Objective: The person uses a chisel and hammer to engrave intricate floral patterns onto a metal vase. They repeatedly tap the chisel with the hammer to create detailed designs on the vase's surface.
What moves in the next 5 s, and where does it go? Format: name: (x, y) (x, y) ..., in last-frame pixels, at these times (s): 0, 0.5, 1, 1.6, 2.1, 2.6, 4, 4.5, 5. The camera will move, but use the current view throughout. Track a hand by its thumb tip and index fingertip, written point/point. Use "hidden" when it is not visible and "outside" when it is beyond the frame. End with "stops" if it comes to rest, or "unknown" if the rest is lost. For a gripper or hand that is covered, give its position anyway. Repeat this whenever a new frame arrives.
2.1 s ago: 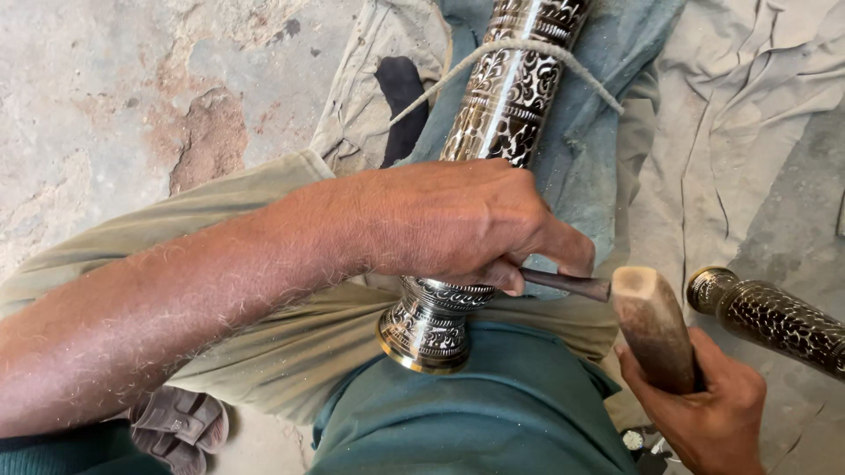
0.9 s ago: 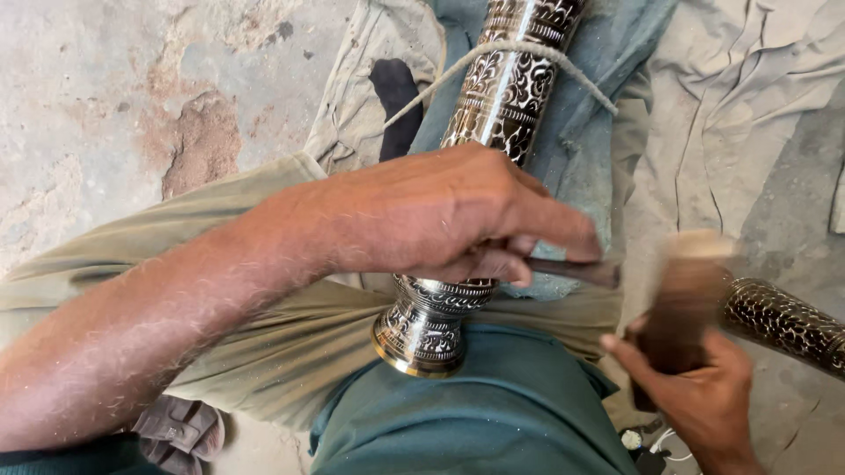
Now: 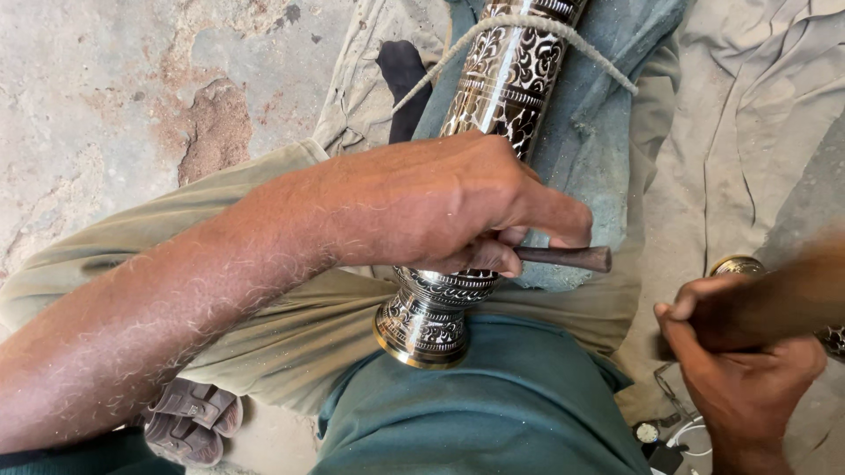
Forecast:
metal chisel: (561, 256) (557, 234) (564, 236) (564, 242) (567, 245) (565, 250) (544, 283) (551, 239) (547, 253)
wooden mallet stick: (766, 303) (757, 317) (775, 291) (763, 264) (774, 296) (705, 280) (791, 375) (807, 345) (819, 300)
left hand: (519, 278)/(580, 246) (524, 265)/(548, 228) (528, 268)/(575, 223) (525, 270)/(586, 227) (529, 269)/(587, 233) (527, 275)/(599, 238) (496, 300)/(572, 272) (508, 279)/(565, 229) (515, 280)/(576, 235)
right hand: (664, 302)/(698, 286) (665, 308)/(696, 292) (689, 299)/(717, 283) (678, 292)/(700, 281) (676, 296)/(700, 284) (679, 292)/(704, 285) (671, 321)/(699, 317) (710, 323)/(752, 314) (690, 313)/(725, 304)

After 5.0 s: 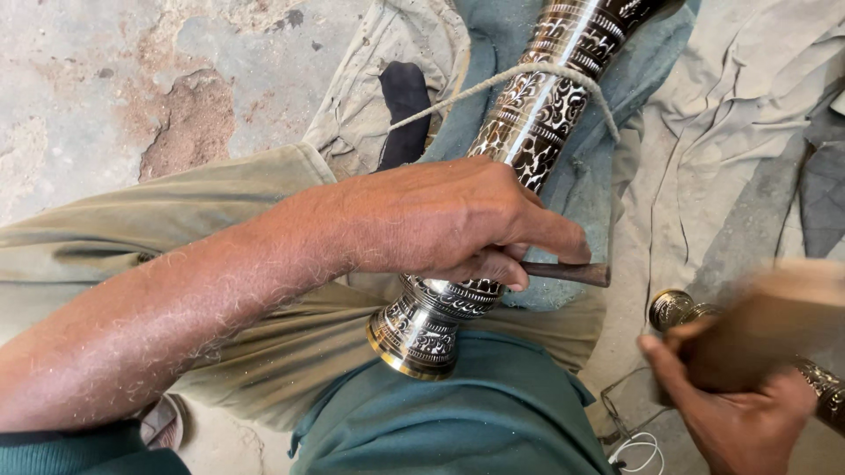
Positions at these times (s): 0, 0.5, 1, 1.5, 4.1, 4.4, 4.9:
metal chisel: (562, 272) (562, 274) (562, 278) (544, 214) hidden (425, 199) (509, 168)
wooden mallet stick: (759, 327) (739, 359) (667, 322) (726, 260) hidden (614, 211) (740, 243)
left hand: (531, 295)/(590, 257) (527, 296)/(589, 258) (535, 297)/(591, 262) (522, 260)/(548, 197) (499, 298)/(500, 269) (453, 245)/(442, 199) (507, 220)/(518, 145)
right hand: (656, 334)/(685, 328) (652, 345)/(677, 344) (649, 348)/(684, 328) (648, 273)/(687, 262) unknown

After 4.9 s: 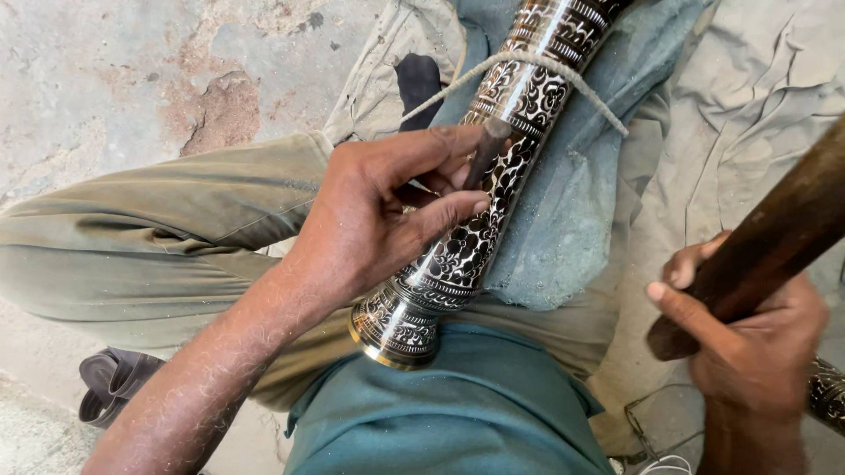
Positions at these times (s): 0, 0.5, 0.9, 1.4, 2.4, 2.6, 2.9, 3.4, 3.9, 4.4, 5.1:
metal chisel: (485, 156) (486, 132) (455, 150) (458, 139) (469, 138) (469, 138) (474, 140) (409, 148) (410, 151) (417, 144) (425, 140)
wooden mallet stick: (763, 244) (798, 268) (669, 54) (740, 50) (646, 62) (644, 72) outside (794, 14) outside (618, 4) (760, 5)
left hand: (483, 210)/(493, 132) (487, 189)/(482, 133) (479, 188)/(451, 138) (481, 181)/(461, 131) (482, 183)/(473, 125) (483, 181)/(474, 125) (484, 184)/(473, 134) (447, 176)/(423, 166) (453, 181)/(418, 171) (455, 179)/(429, 166) (455, 177)/(442, 140)
right hand: (662, 290)/(707, 265) (724, 277)/(743, 254) outside/(825, 116) (843, 99)/(785, 104) (788, 97)/(761, 117) (778, 105)/(762, 123) (773, 117)/(770, 130) (785, 108)/(788, 122) (788, 87)/(798, 104) (768, 101)/(786, 115) (757, 110)/(781, 126)

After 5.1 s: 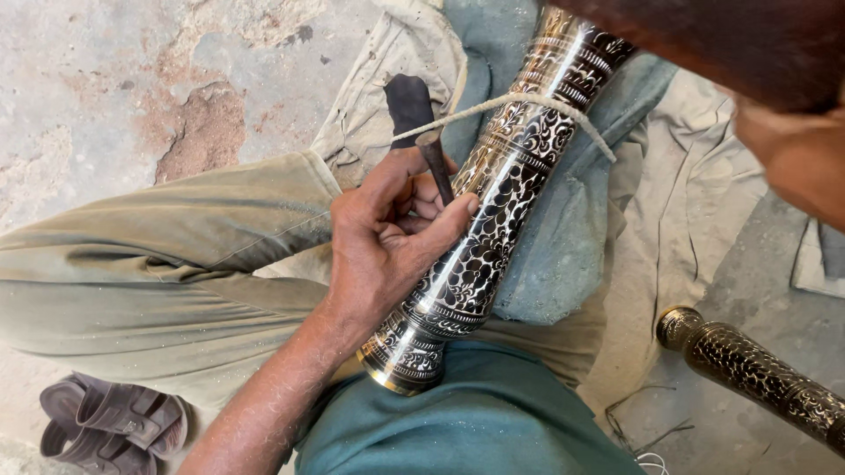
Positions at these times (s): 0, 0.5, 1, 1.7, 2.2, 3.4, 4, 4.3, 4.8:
metal chisel: (437, 168) (442, 167) (442, 173) (547, 181) (556, 181) (583, 269) (562, 254) (561, 263) (509, 209)
wooden mallet stick: (726, 42) (595, 64) (780, 61) (770, 116) (762, 158) (644, 323) (740, 360) (741, 366) (737, 283)
left hand: (467, 204)/(453, 167) (470, 206)/(457, 170) (472, 209)/(455, 183) (527, 225)/(554, 160) (546, 234)/(576, 169) (550, 254)/(607, 258) (528, 271)/(589, 240) (513, 276)/(573, 248) (502, 252)/(496, 212)
right hand: (724, 136)/(745, 152) (721, 140)/(747, 157) (718, 148)/(747, 166) (722, 228)/(757, 240) (706, 259)/(731, 216) (583, 350)/(600, 342) (651, 329)/(691, 323) (669, 325)/(701, 318) (657, 307)/(685, 295)

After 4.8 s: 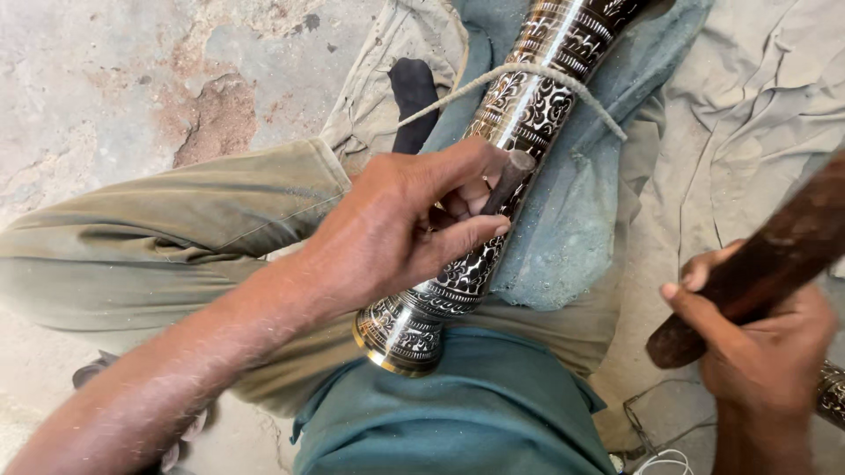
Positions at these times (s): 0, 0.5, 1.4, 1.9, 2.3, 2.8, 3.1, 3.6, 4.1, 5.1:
metal chisel: (506, 185) (506, 180) (492, 177) (480, 178) (478, 179) (469, 180) (466, 181) (442, 178) (458, 188) (564, 261)
wooden mallet stick: (759, 264) (769, 118) (653, 101) (666, 111) (639, 126) (792, 104) (790, 92) (801, 61) (784, 135) (739, 330)
left hand: (498, 229)/(492, 188) (499, 227)/(501, 161) (491, 227)/(487, 159) (486, 222)/(476, 157) (485, 221)/(473, 160) (478, 220)/(463, 164) (476, 220)/(462, 169) (476, 215)/(453, 159) (476, 231)/(452, 191) (528, 280)/(585, 246)
right hand: (671, 292)/(701, 278) (749, 213)/(738, 210) (726, 204)/(725, 176) (727, 188)/(726, 166) (724, 193)/(726, 172) (726, 187)/(732, 169) (729, 184)/(737, 168) (737, 204)/(750, 191) (732, 195)/(747, 186) (683, 337)/(741, 275)

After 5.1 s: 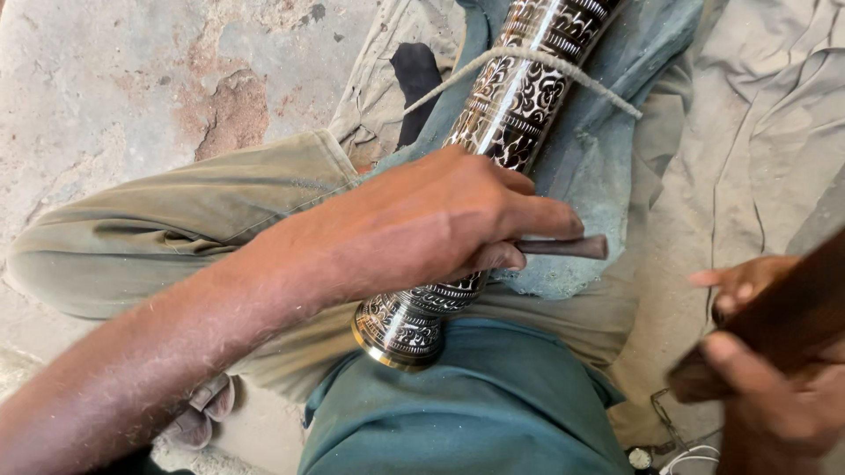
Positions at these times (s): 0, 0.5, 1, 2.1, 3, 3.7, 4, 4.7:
metal chisel: (560, 247) (563, 258) (561, 251) (561, 228) (558, 217) (554, 218) (553, 222) (558, 243)
wooden mallet stick: (766, 321) (743, 326) (690, 292) (764, 267) (772, 285) (784, 275) (777, 287) (755, 311)
left hand: (523, 268)/(582, 231) (524, 275)/(597, 249) (523, 272)/(597, 237) (521, 259)/(579, 209) (522, 247)/(573, 196) (521, 245)/(579, 199) (518, 251)/(561, 204) (527, 268)/(580, 219)
right hand: (702, 327)/(769, 259) (631, 332)/(663, 323) (630, 329)/(657, 314) (652, 309)/(677, 295) (679, 289)/(701, 281) (684, 282)/(709, 262) (690, 288)/(731, 277) (659, 307)/(691, 297)

